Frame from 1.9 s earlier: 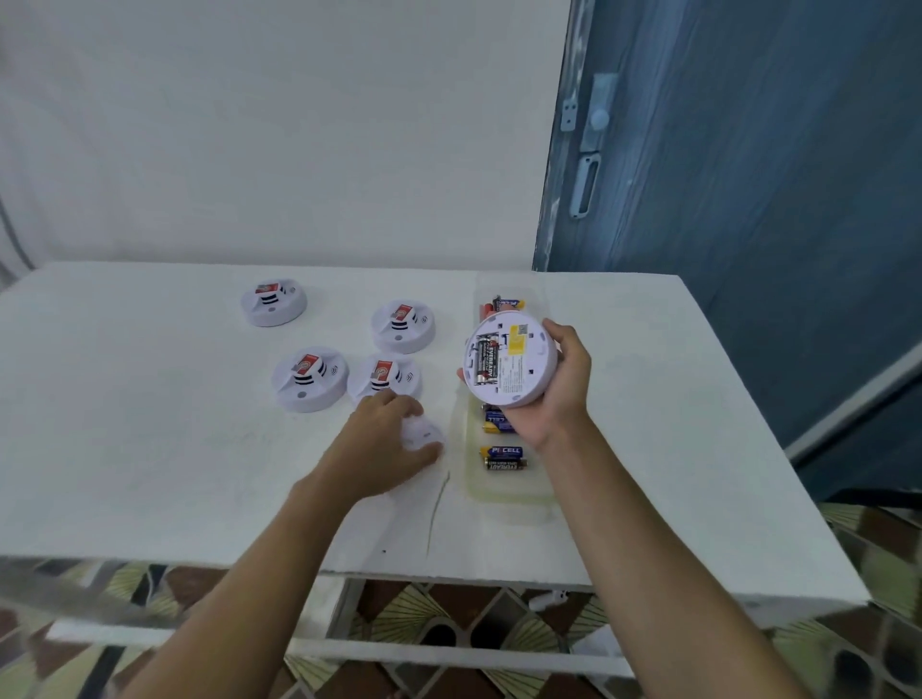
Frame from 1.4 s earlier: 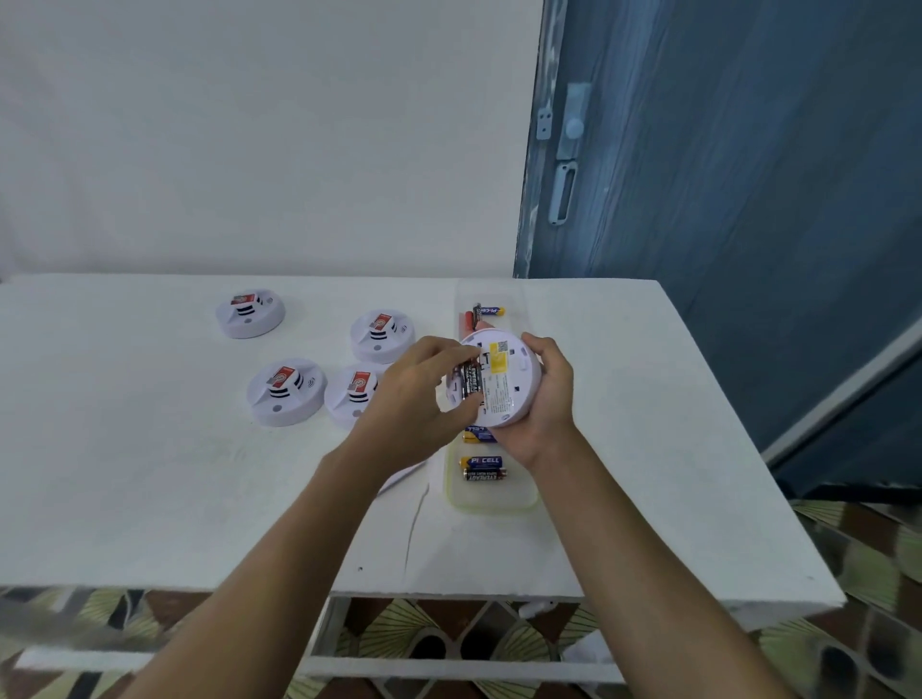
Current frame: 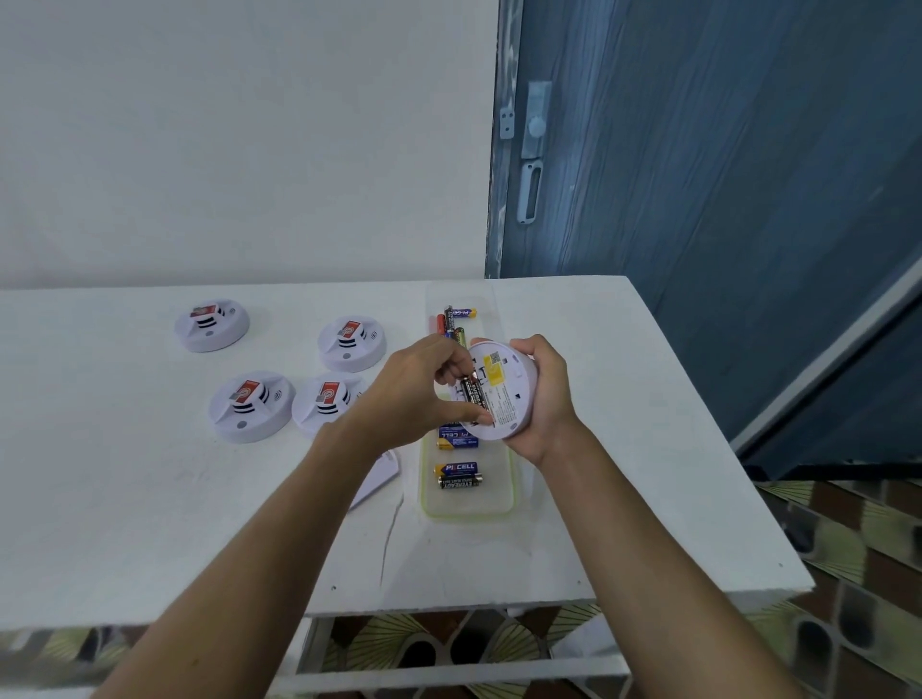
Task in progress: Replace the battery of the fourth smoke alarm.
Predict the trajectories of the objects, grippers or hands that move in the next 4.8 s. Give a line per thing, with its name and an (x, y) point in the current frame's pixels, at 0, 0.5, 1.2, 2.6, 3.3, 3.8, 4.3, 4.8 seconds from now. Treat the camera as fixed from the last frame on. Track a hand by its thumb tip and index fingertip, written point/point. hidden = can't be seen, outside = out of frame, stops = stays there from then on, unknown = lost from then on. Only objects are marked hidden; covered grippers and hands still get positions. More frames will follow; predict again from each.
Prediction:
white round smoke alarm: (494, 389) (498, 390) (513, 367) (510, 382) (515, 379) (523, 368) (533, 371) (532, 363)
black AA battery: (468, 392) (474, 395) (486, 371) (456, 456) stops
black AA battery: (478, 389) (484, 393) (497, 370) (487, 388) (495, 385) (497, 370) (464, 388) (464, 401)
left hand: (490, 418)/(470, 372) (497, 429)/(472, 374) (493, 388)/(477, 355) (488, 413)/(478, 372) (491, 407)/(481, 382) (498, 376)/(495, 363) (447, 387)/(455, 379) (448, 385)/(459, 379)
right hand: (505, 343)/(470, 355) (511, 344)/(474, 354) (528, 323)/(492, 331) (527, 338)/(488, 344) (525, 336)/(495, 349) (540, 334)/(510, 331) (558, 338)/(531, 335) (557, 330)/(527, 325)

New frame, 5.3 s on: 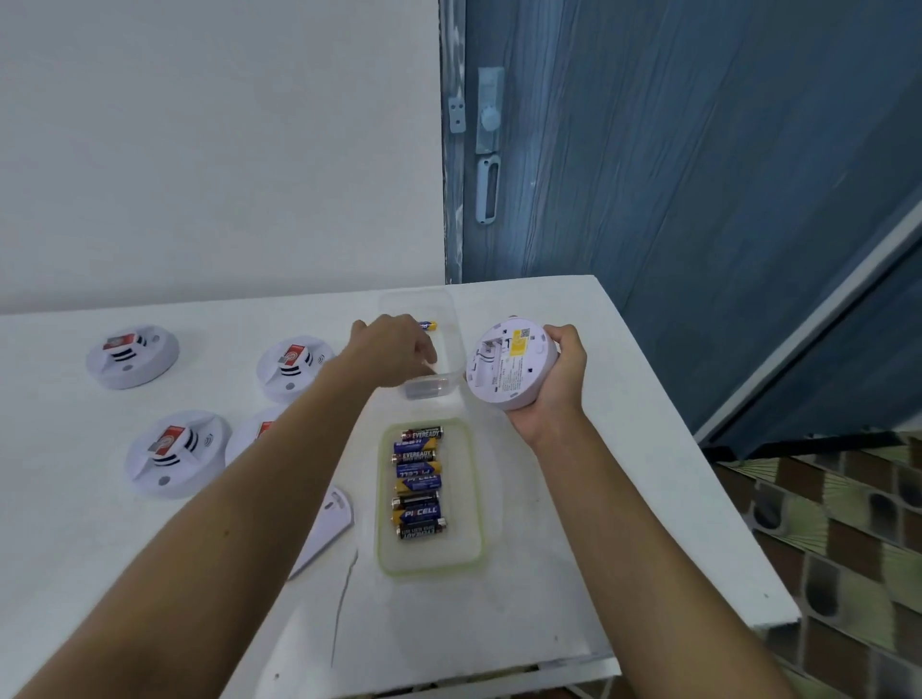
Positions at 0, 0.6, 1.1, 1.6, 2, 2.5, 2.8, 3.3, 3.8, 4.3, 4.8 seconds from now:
white round smoke alarm: (510, 363) (506, 355) (509, 357) (503, 358) (493, 364) (481, 377) (479, 374) (477, 378) (493, 370) (504, 344) (500, 338)
black and silver battery: hidden hidden hidden (450, 333) (466, 338) (457, 365) (459, 380) (458, 387) (474, 373) (488, 344) (485, 338)
left hand: (427, 360)/(432, 358) (436, 352)/(427, 362) (436, 352)/(434, 363) (434, 315)/(446, 316) (457, 314)/(459, 315) (453, 333)/(453, 337) (460, 345)/(461, 340) (455, 360)/(455, 354) (450, 363)/(470, 380) (410, 310)/(401, 316) (411, 313)/(409, 305)
right hand: (537, 330)/(507, 325) (531, 322)/(502, 319) (532, 322)/(503, 321) (535, 325)/(500, 320) (519, 327)/(484, 322) (506, 338)/(467, 335) (499, 335)/(458, 331) (498, 339)/(458, 336) (517, 332)/(483, 334) (526, 312)/(494, 309) (524, 305)/(494, 302)

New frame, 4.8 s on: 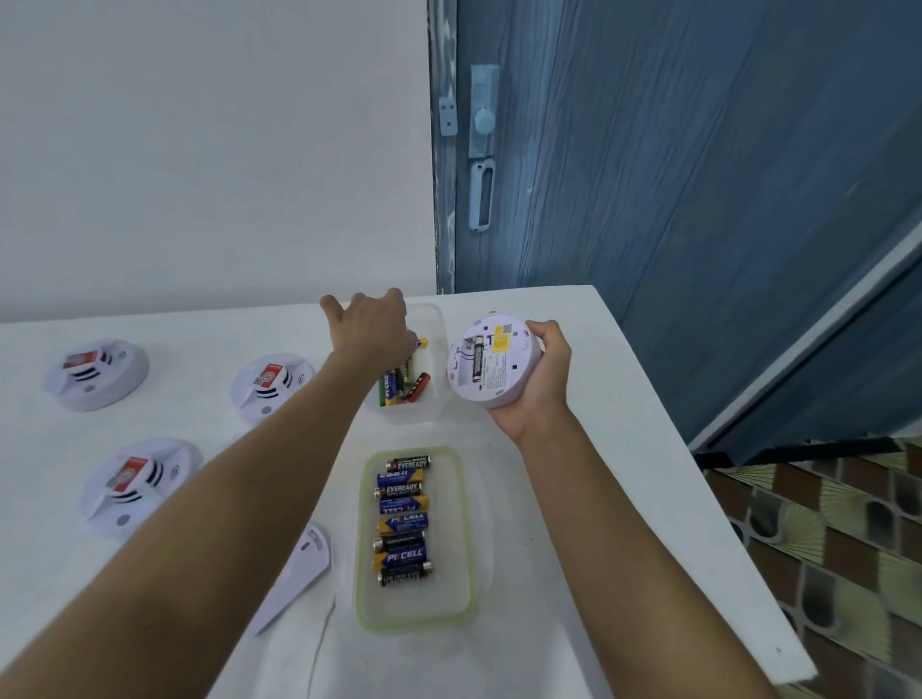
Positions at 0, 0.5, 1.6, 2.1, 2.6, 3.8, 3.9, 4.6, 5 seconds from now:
white round smoke alarm: (493, 360) (487, 367) (472, 408) (433, 430) (389, 449) (368, 443) (365, 444) (356, 444) (362, 440)
white mounting plate: (290, 574) (290, 574) (290, 574) (290, 574) (265, 589) (271, 464) (296, 469) (328, 458) (334, 457)
black and silver battery: (477, 360) (471, 367) (449, 409) (414, 433) (369, 450) (352, 472) hidden hidden hidden
black and silver battery: hidden (437, 325) (435, 412) (402, 434) (358, 451) (344, 481) hidden hidden hidden
left hand: (398, 329)/(396, 320) (431, 311)/(424, 310) (432, 449)/(411, 432) (401, 449)/(366, 452) (315, 570)/(297, 504) (321, 480)/(280, 397) (344, 485)/(305, 398) (368, 465)/(318, 379) (375, 465)/(325, 379)
right hand: (519, 325)/(486, 322) (517, 330)/(478, 326) (502, 365)/(453, 373) (460, 382)/(413, 391) (410, 402)/(362, 398) (386, 386)/(338, 388) (384, 383)/(329, 396) (380, 377)/(323, 411) (385, 372)/(327, 404)

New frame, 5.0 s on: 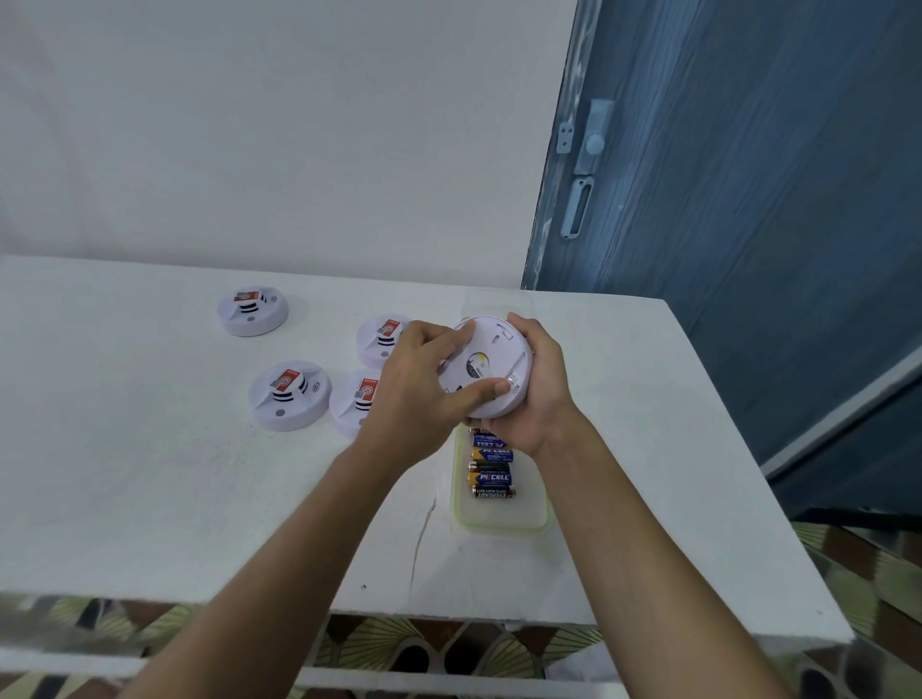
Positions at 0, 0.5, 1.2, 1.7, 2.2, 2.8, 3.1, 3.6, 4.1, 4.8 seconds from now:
white mounting plate: (480, 363) (482, 367) (485, 363) (499, 361) (487, 370) (484, 368) (481, 370) (489, 362) stops
left hand: (504, 378)/(467, 315) (508, 375)/(469, 317) (509, 367)/(474, 324) (460, 363)/(474, 330) (503, 390)/(476, 338) (508, 377)/(484, 330) (501, 375)/(476, 332) (513, 366)/(482, 321) (517, 363)/(486, 317) (513, 365)/(487, 326)

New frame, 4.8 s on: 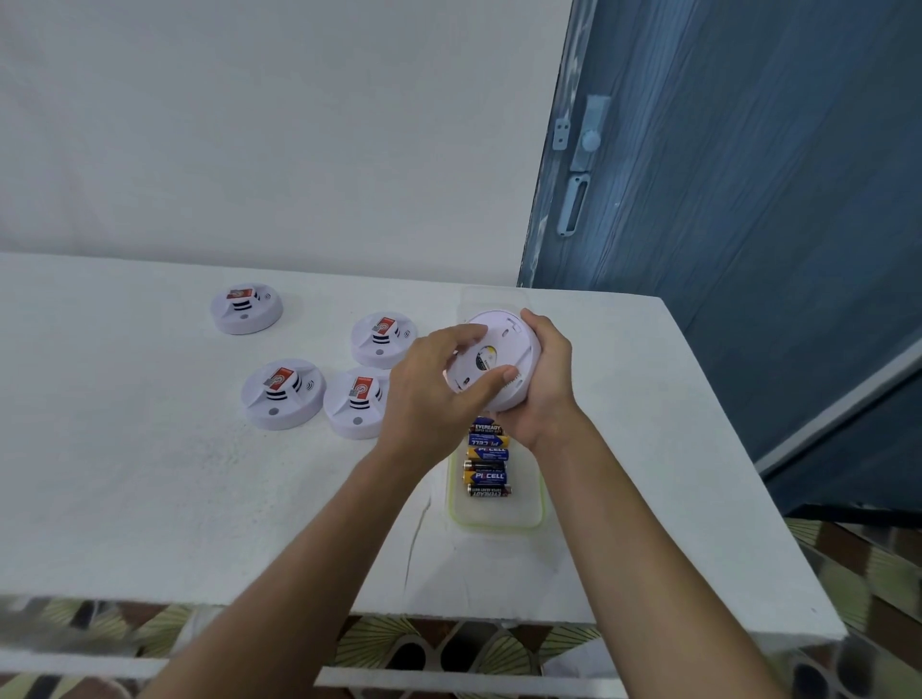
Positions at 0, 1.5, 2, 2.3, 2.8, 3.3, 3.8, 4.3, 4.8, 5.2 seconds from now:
white round smoke alarm: (494, 360) (498, 364) (501, 376) (492, 382) (485, 389) (487, 387) (491, 368) stops
white mounting plate: (488, 356) (494, 356) (498, 369) (490, 375) (480, 383) (480, 381) (483, 361) stops
left hand: (507, 364)/(482, 324) (490, 367)/(496, 340) (480, 391)/(491, 368) (493, 387)/(482, 387) (493, 397)/(476, 345) (492, 404)/(489, 341) (498, 374)/(476, 322) (502, 372)/(476, 318) (507, 377)/(483, 321) (504, 379)/(480, 322)
right hand: (519, 314)/(472, 322) (518, 325)/(469, 331) (511, 340)/(476, 346) (508, 342)/(473, 353) (505, 343)/(459, 351) (504, 342)/(463, 353) (507, 321)/(464, 332) (507, 322)/(469, 332) stops

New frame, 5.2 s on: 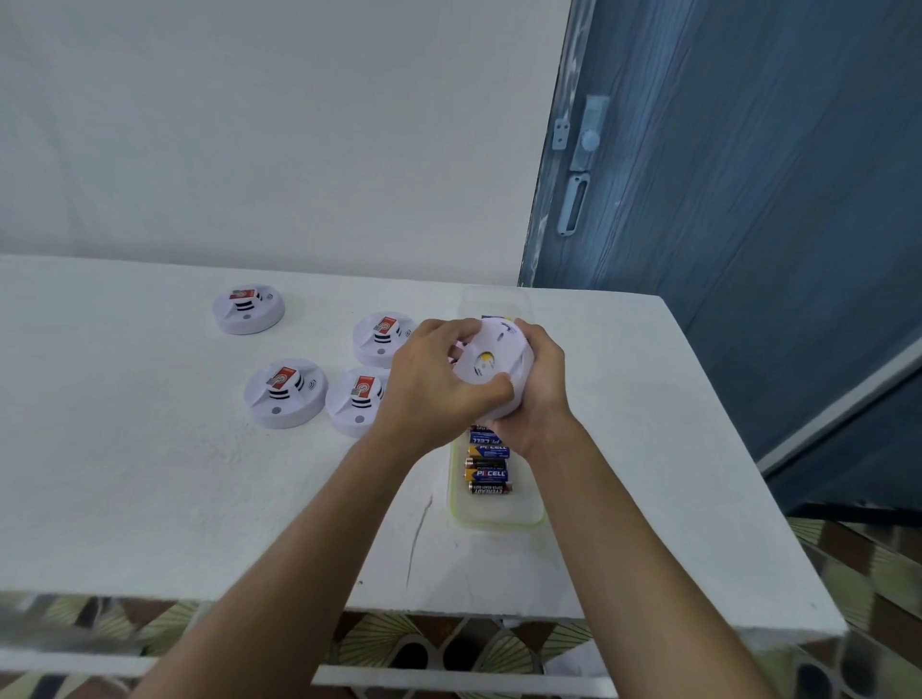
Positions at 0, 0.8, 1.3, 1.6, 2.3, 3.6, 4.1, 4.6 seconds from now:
white round smoke alarm: (491, 368) (492, 364) (512, 360) (500, 362) (514, 357) (510, 358) (505, 353) (456, 351)
white mounting plate: (487, 360) (477, 357) (460, 384) (452, 345) (468, 330) (505, 352) (504, 340) hidden
black and silver battery: hidden hidden (496, 342) (503, 336) (522, 335) hidden hidden hidden
left hand: (505, 377)/(481, 320) (490, 361)/(466, 320) (446, 351)/(469, 361) (447, 331)/(454, 350) (494, 334)/(459, 293) (521, 371)/(495, 311) (466, 375)/(476, 331) (418, 334)/(431, 328)
right hand: (512, 323)/(475, 332) (515, 318)/(470, 325) (542, 351)/(534, 313) (541, 336)/(516, 322) (544, 333)/(507, 313) (542, 327)/(513, 312) (541, 328)/(493, 323) (497, 326)/(466, 326)

